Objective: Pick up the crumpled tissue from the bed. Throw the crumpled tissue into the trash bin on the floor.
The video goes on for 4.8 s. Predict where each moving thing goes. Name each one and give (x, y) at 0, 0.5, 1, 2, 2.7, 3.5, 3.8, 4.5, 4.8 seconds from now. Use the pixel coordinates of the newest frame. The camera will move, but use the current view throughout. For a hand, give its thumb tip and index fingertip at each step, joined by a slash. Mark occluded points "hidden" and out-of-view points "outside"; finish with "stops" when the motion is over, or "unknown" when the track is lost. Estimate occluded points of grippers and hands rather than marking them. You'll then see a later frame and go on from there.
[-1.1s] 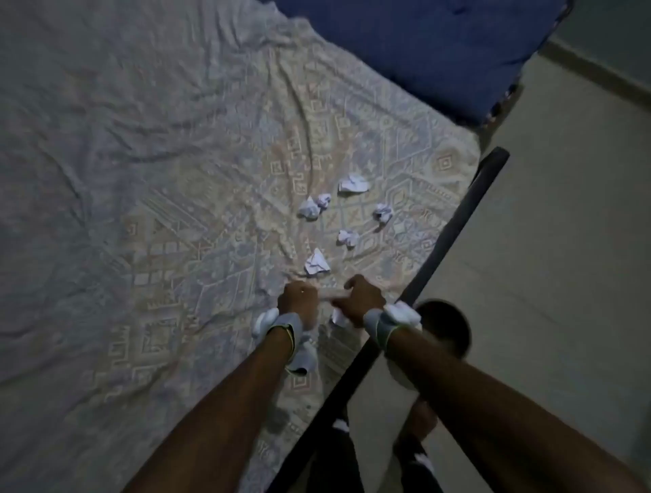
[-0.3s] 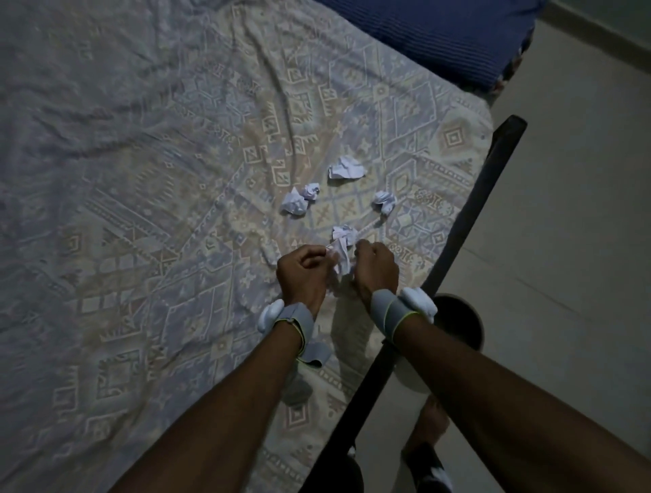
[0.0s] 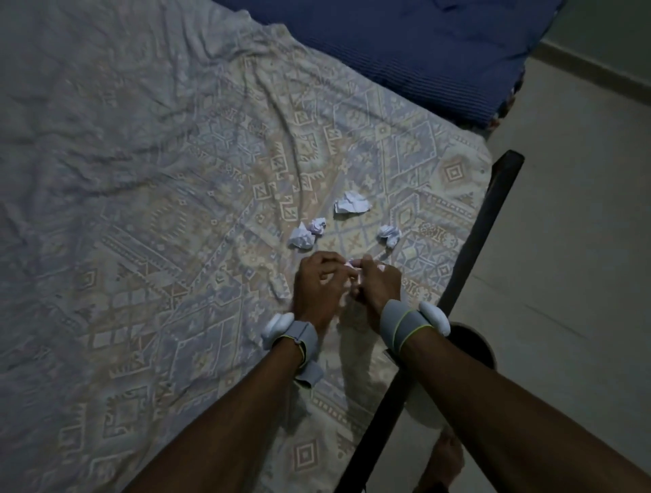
crumpled white tissue: (301, 237) (301, 237) (353, 255) hidden hidden hidden hidden hidden hidden
small crumpled white tissue: (317, 226) (317, 226) (317, 226) (302, 215) (360, 240) hidden hidden hidden hidden
large crumpled white tissue: (352, 204) (352, 204) (352, 204) (352, 204) (352, 204) (357, 205) (355, 210) (403, 264) (449, 276)
crumpled white tissue: (389, 236) (389, 236) (389, 236) (389, 236) (389, 236) (390, 237) (392, 234) (426, 249) (474, 272)
left hand: (341, 266)/(348, 268) (310, 233)/(302, 243) (344, 251)/(353, 239) (314, 217)/(309, 212) (353, 237)/(353, 233) (348, 219)/(347, 212) (347, 206)/(348, 208) (402, 244)/(398, 241) (441, 265)/(440, 266)
right hand: (360, 256)/(345, 269) (374, 243)/(357, 280) (377, 230)/(363, 244) (362, 223)/(361, 246) (371, 223)/(354, 230) (375, 240)/(384, 250) (381, 222)/(375, 238) (408, 236)/(405, 256) (467, 252)/(443, 272)

